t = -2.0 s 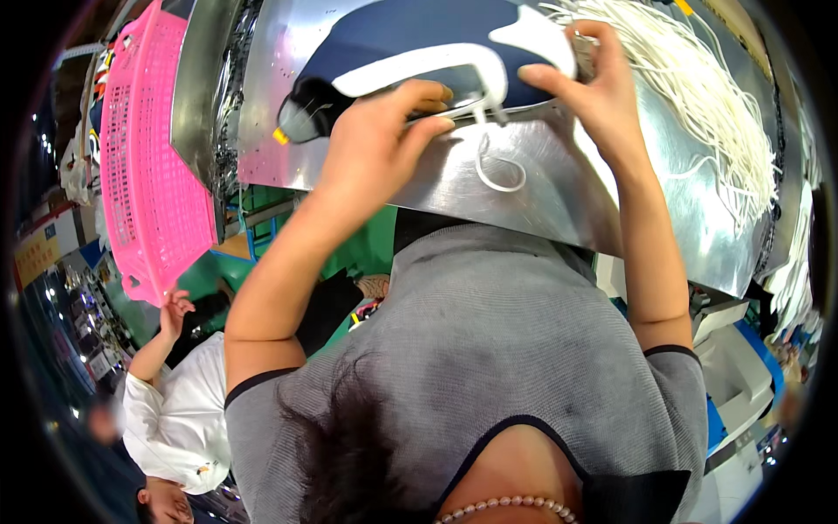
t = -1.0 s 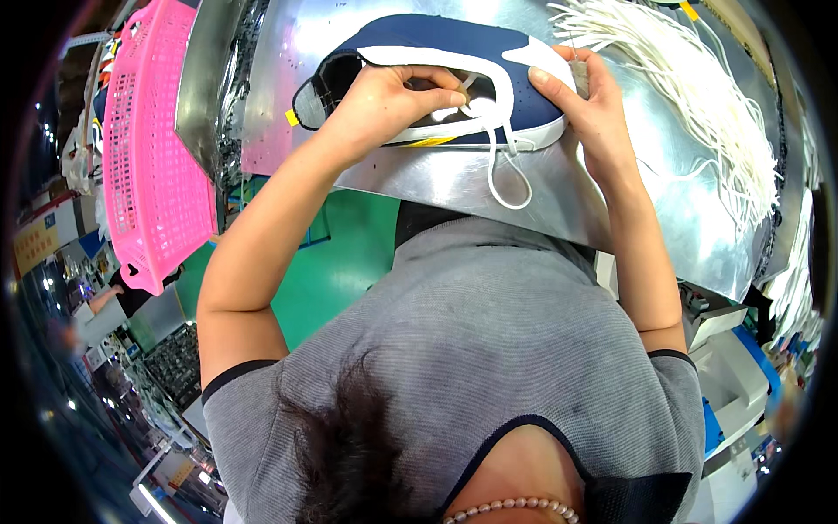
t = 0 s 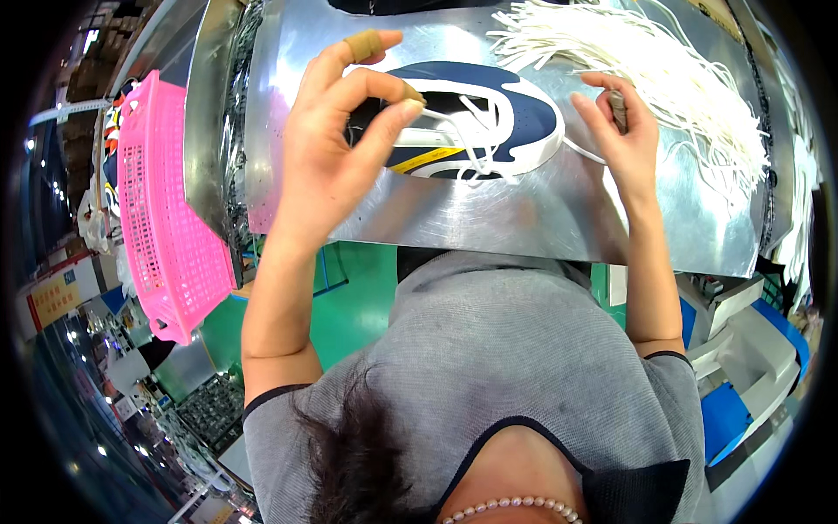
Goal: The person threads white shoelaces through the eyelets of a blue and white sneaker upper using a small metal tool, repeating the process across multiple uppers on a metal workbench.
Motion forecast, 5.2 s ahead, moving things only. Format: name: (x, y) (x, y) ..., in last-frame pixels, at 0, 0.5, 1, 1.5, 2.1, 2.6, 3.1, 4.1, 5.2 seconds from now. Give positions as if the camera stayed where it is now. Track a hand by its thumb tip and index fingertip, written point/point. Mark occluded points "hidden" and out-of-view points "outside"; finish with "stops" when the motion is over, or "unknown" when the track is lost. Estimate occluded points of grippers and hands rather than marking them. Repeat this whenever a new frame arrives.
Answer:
navy and white sneaker upper: (452, 121) (425, 126) (426, 116) (421, 126) (424, 124) (428, 120) (454, 136) (391, 181) (387, 198)
white shoelace: (471, 141) (493, 146) (498, 166) (493, 161) (477, 145) (499, 153) (518, 175) (461, 210) (441, 215)
small metal lacing tool: (617, 109) (514, 96) (494, 119) (514, 123) (493, 127) (508, 124) hidden hidden (491, 189)
left hand: (408, 110)/(403, 99) (430, 125)/(424, 130) (458, 117)/(455, 105) (452, 125)/(445, 112) (456, 124)/(452, 114) (463, 126)/(456, 114) (478, 125)/(461, 114) (417, 167)/(412, 148) (386, 230)/(379, 228)
right hand: (566, 100)/(576, 83) (480, 104)/(478, 85) (467, 126)/(483, 92) (488, 131)/(496, 109) (472, 129)/(484, 109) (489, 126)/(496, 117) (515, 113)/(511, 99) (458, 147)/(462, 124) (455, 183)/(467, 165)

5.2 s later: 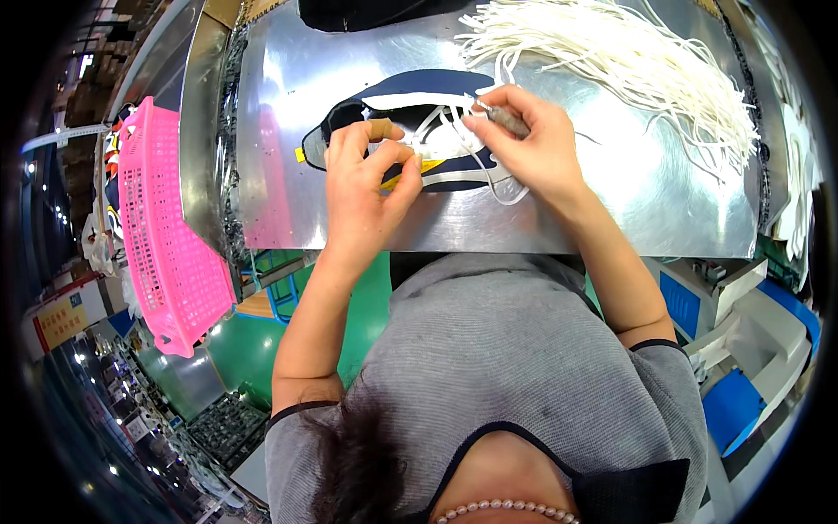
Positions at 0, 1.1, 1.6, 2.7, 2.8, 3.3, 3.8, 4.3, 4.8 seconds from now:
navy and white sneaker upper: (416, 131) (397, 138) (385, 148) (398, 161) (389, 156) (402, 133) (403, 133) (410, 131) (417, 135)
white shoelace: (465, 144) (449, 165) (447, 177) (450, 180) (425, 146) (432, 124) (433, 128) (441, 129) (440, 125)
small metal lacing tool: (504, 119) (469, 143) (446, 147) (523, 185) (639, 174) (454, 168) (443, 173) (450, 171) (458, 150)
left hand: (415, 165)/(409, 161) (410, 171)/(395, 152) (410, 184)/(393, 151) (411, 190)/(387, 178) (410, 177)/(385, 169) (422, 165)/(394, 158) (425, 174)/(405, 162) (429, 169)/(406, 157) (442, 183)/(430, 164)
right hand: (474, 114)/(482, 104) (460, 163)/(425, 136) (448, 163)/(428, 163) (519, 218)/(528, 199) (621, 214)/(624, 191) (461, 175)/(461, 168) (453, 176)/(455, 169) (463, 174)/(466, 169) (451, 170)/(459, 158)

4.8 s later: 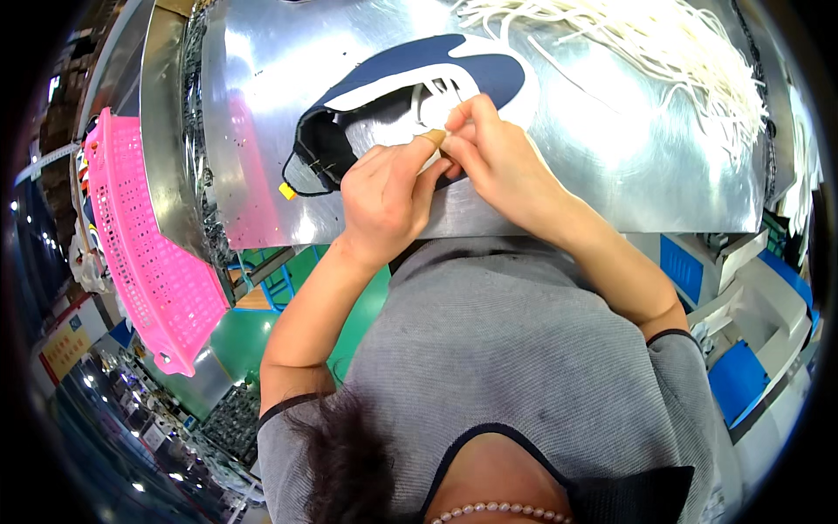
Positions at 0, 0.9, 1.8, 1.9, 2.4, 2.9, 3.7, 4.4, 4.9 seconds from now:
navy and white sneaker upper: (409, 107) (418, 124) (412, 124) (411, 125) (419, 109) (441, 106) (418, 88) (377, 52) (399, 97)
white shoelace: (435, 94) (481, 141) (495, 170) (494, 169) (554, 228) (491, 116) (489, 102) (445, 102) (450, 89)
small metal lacing tool: (460, 122) (480, 72) (453, 114) (452, 112) (501, 123) (552, 138) (539, 126) (496, 205) (500, 65)
left hand: (441, 160)/(428, 142) (453, 167)/(385, 93) (430, 125)/(405, 103) (430, 125)/(406, 103) (424, 133)/(418, 103) (433, 106)/(413, 71) (454, 128)/(434, 96) (417, 115)/(394, 76) (449, 135)/(428, 103)
right hand: (451, 145)/(459, 130) (441, 91)/(442, 80) (466, 117)/(472, 99) (469, 117)/(475, 98) (446, 124)/(455, 90) (541, 144)/(545, 122) (510, 149)/(527, 150) (471, 224)/(463, 214) (457, 70)/(462, 57)

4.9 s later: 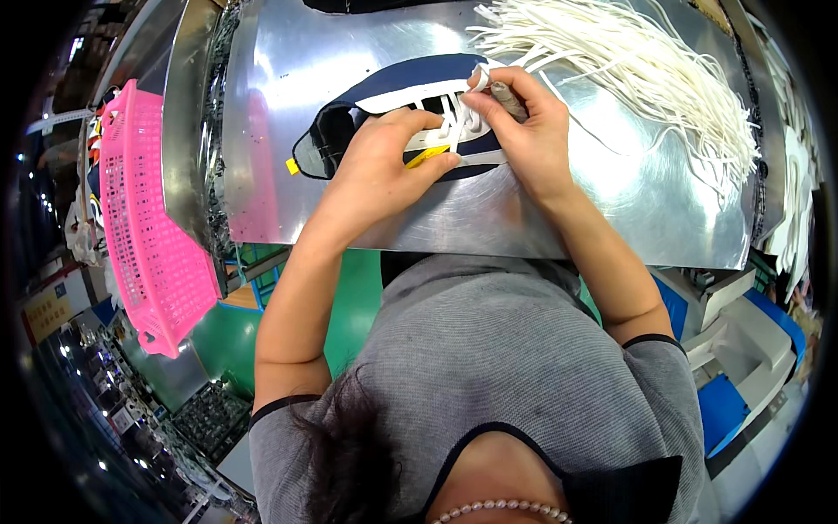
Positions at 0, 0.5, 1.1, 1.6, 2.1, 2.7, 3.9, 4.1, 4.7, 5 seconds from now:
navy and white sneaker upper: (412, 118) (418, 116) (415, 126) (406, 135) (427, 125) (408, 140) (413, 136) (412, 142) (426, 142) (435, 138)
white shoelace: (458, 115) (462, 106) (468, 140) (439, 152) (473, 137) (451, 134) (438, 157) (442, 142) (450, 153) (452, 142)
small metal lacing tool: (505, 98) (512, 163) (507, 174) (457, 131) (463, 109) (471, 77) hidden hidden (490, 147) (508, 160)
left hand: (453, 157)/(438, 126) (460, 146)/(431, 135) (447, 170)/(438, 163) (439, 168)/(434, 164) (447, 170)/(440, 153) (399, 107)/(399, 96) (423, 139)/(413, 104) (415, 134)/(400, 97) (436, 143)/(418, 93) (421, 107)/(415, 87)
right hand: (467, 99)/(472, 88) (490, 160)/(500, 151) (492, 171)/(505, 159) (466, 148)/(465, 133) outside (449, 109)/(449, 113) (444, 129)/(447, 109) (488, 107)/(490, 99) (475, 141)/(466, 123) (463, 215)/(451, 211)

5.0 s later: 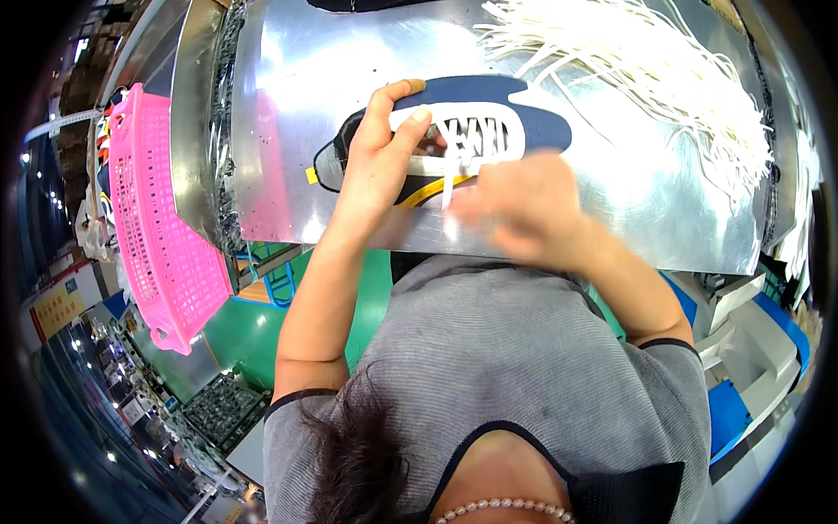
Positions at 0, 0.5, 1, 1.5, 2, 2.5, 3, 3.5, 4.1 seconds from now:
navy and white sneaker upper: (443, 140) (438, 144) (418, 133) (421, 135) (418, 135) (428, 147) (431, 143) (435, 141) (379, 91)
white shoelace: (458, 147) (457, 142) (447, 119) (441, 123) (445, 117) (455, 142) (454, 126) (445, 128) (410, 67)
small metal lacing tool: (516, 164) (540, 183) (503, 167) (482, 138) (480, 173) (472, 115) (463, 62) (486, 84) (478, 73)
left hand: (428, 110)/(422, 88) (425, 164)/(401, 108) (431, 154)/(413, 139) (438, 172)/(417, 152) (435, 163)/(411, 150) (434, 183)/(414, 157) (414, 162)/(427, 143) (387, 171)/(391, 146) (319, 128)/(341, 107)
right hand: (469, 220)/(457, 218) (492, 189)/(488, 176) (468, 172)/(472, 165) (445, 142)/(447, 140) (465, 176)/(478, 168) (482, 167)/(490, 169) (467, 70)/(466, 72) (458, 88)/(462, 74) (457, 86)/(448, 78)

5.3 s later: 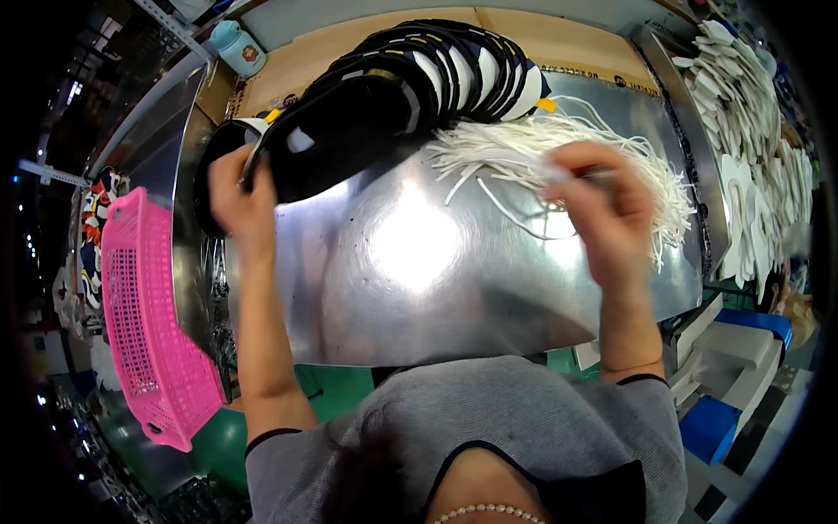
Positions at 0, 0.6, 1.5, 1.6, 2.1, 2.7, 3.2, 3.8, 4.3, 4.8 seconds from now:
small metal lacing tool: (596, 177) (530, 253) (471, 218) (466, 233) (472, 261) (473, 234) hidden hidden (515, 177) (476, 202)
navy and white sneaker upper: (334, 138) (358, 299) (389, 210) (394, 218) (405, 226) (395, 231) (392, 241) (390, 225) (414, 195) (384, 155)
white shoelace: (524, 164) (524, 218) (435, 227) (431, 236) (438, 263) (443, 256) (453, 259) (417, 260) (477, 224) (419, 195)
left hand: (260, 164)/(252, 148) (323, 298)/(315, 278) (380, 208)/(406, 209) (398, 211)/(423, 208) (429, 226)/(430, 223) (435, 233)/(434, 218) (440, 250)/(446, 228) (390, 233)/(396, 229) (405, 237)/(403, 219) (398, 221)/(403, 201)
right hand: (558, 192)/(552, 163) (522, 274)/(508, 251) (439, 226)/(434, 226) (444, 240)/(442, 239) (455, 261)/(459, 248) (462, 240)/(471, 231) (456, 255)/(454, 247) (424, 213)/(442, 179) (491, 174)/(490, 166) (438, 207)/(437, 190)

